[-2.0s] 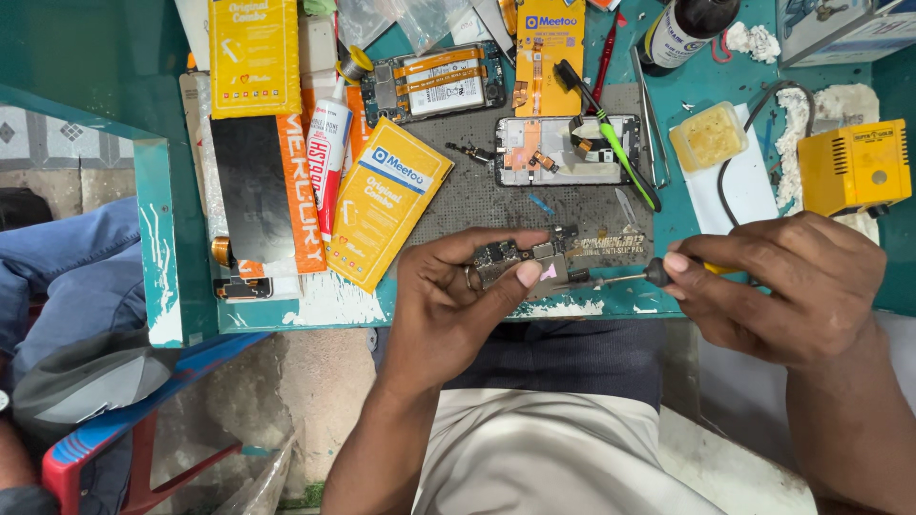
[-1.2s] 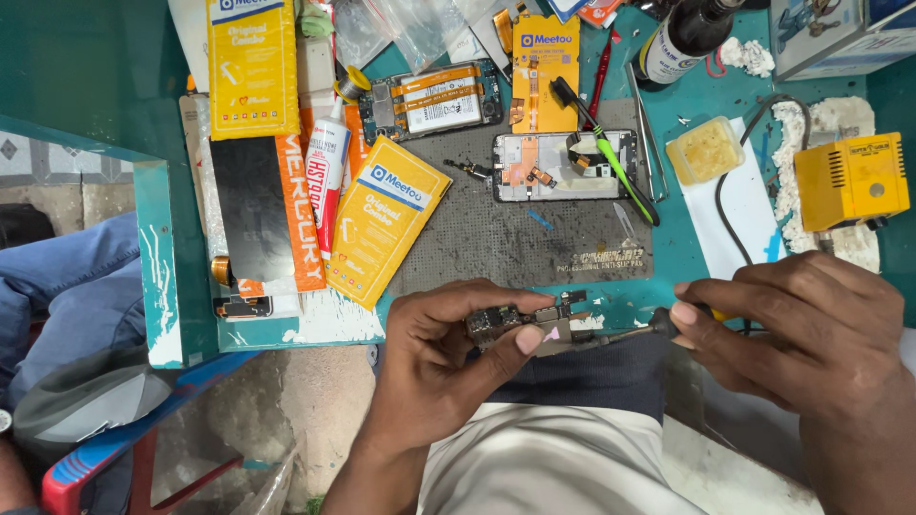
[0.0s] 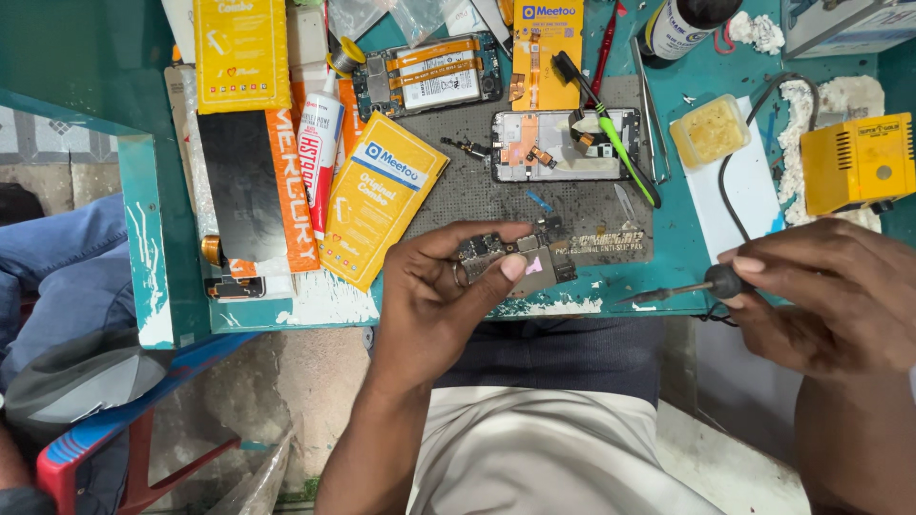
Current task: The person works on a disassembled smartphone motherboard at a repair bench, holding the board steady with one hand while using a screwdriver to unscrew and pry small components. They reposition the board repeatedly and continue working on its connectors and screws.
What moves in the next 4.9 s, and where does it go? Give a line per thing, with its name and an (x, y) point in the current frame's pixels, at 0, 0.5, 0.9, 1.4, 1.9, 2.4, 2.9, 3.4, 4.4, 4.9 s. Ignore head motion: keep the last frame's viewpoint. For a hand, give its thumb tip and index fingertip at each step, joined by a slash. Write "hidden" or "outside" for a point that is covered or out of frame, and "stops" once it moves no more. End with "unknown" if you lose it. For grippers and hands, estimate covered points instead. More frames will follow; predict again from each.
yellow-handled soldering iron: (741, 278) (702, 275) (697, 275) (695, 275) (692, 278) (691, 279) (695, 281) (691, 277) stops
right hand: (719, 272)/(742, 255) (699, 279)/(706, 279) (697, 277)/(706, 284) (702, 288)/(703, 285) (688, 292)/(689, 290) (694, 294)/(694, 294) (695, 295)/(698, 299) (688, 287)/(691, 290) (693, 282)/(685, 285) (694, 283)/(687, 280)

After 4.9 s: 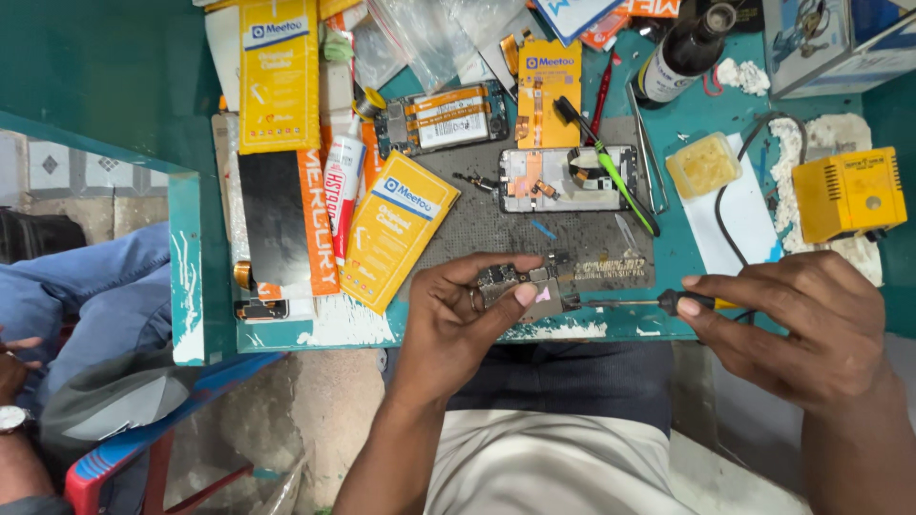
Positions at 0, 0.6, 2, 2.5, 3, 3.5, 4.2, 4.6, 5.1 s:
right hand: (693, 309)/(685, 306) (687, 307)/(683, 311) (687, 311)/(684, 316) (684, 311)/(690, 317) (684, 309)/(687, 321) (687, 312)/(687, 323) (699, 314)/(692, 324) (693, 311)/(691, 322) (696, 312)/(687, 315)

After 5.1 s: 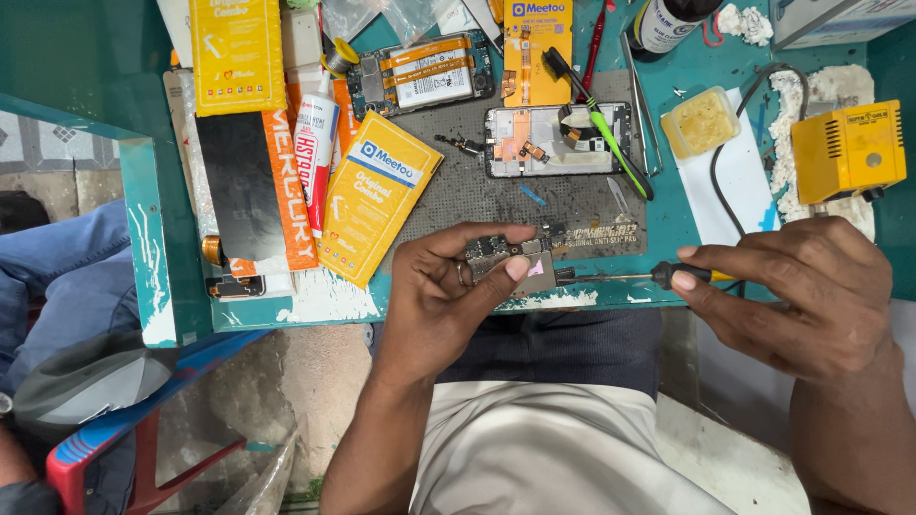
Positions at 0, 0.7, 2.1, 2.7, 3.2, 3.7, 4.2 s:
small smartphone motherboard with pink sticker: (522, 256) (521, 256) (523, 258) (521, 259) (521, 259) (521, 257) (491, 241)
yellow-handled soldering iron: (681, 275) (681, 275) (687, 277) (685, 279) (684, 280) (690, 282) (706, 206)
left hand: (523, 268)/(528, 230) (522, 266)/(527, 231) (522, 268)/(527, 233) (521, 270)/(525, 235) (523, 269)/(525, 234) (522, 269)/(524, 234) (495, 244)/(488, 222)
right hand: (691, 280)/(683, 284) (687, 280)/(684, 285) (692, 282)/(690, 290) (694, 281)/(692, 292) (691, 284)/(689, 293) (696, 283)/(692, 293) (718, 243)/(722, 209)

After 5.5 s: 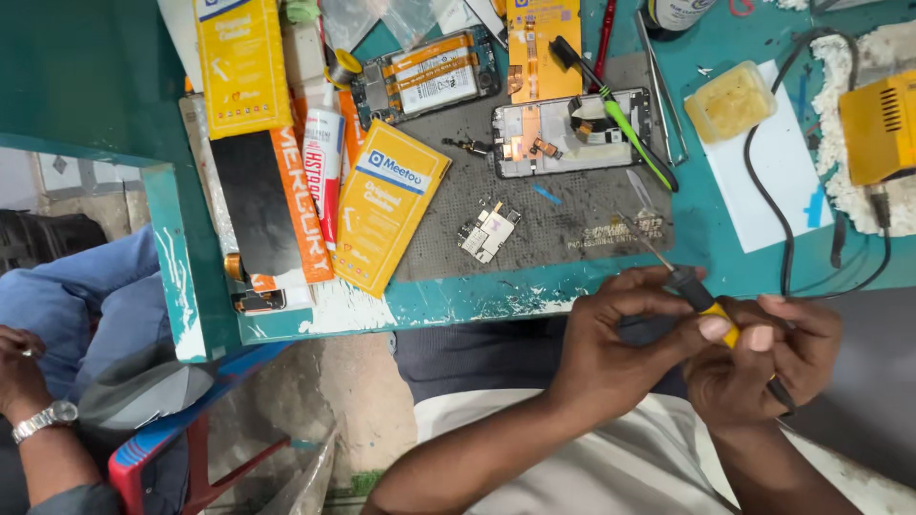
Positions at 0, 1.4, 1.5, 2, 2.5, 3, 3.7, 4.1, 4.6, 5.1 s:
small smartphone motherboard with pink sticker: (488, 232) (540, 248) (542, 248) stops
yellow-handled soldering iron: (693, 293) (647, 369) (643, 373) stops
left hand: (719, 331)/(701, 313) (520, 310)/(546, 268) (525, 307)/(546, 270) (529, 313)/(547, 277) stops
right hand: (767, 336)/(761, 315) (638, 368)/(668, 355) (634, 375)/(658, 358) (633, 376)/(653, 360) (633, 385)/(659, 370) (632, 387)/(662, 370) (631, 386)/(659, 369) (633, 385)/(660, 368) stops

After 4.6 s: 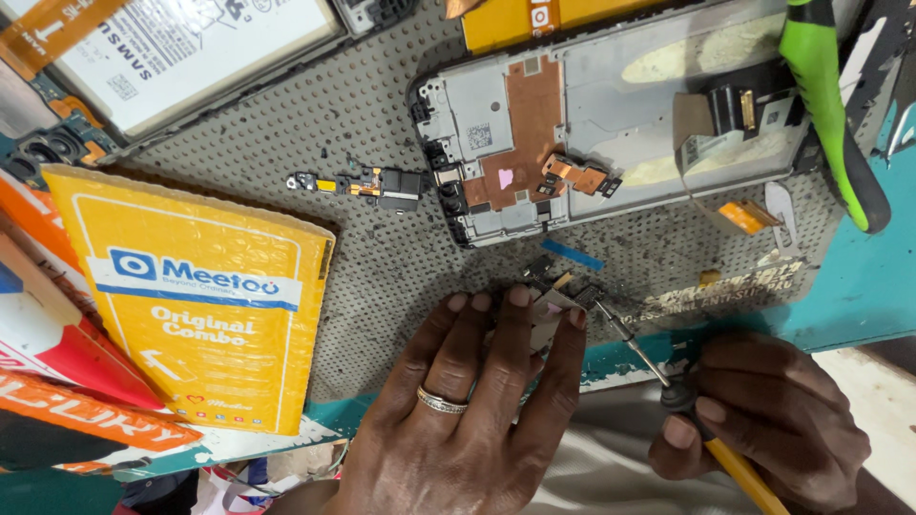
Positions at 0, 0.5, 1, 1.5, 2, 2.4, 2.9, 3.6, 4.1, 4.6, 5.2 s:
right hand: (675, 403)/(719, 400) (677, 401)/(716, 396) (678, 398)/(717, 394) (676, 401)/(713, 395) (680, 398)/(702, 389) stops

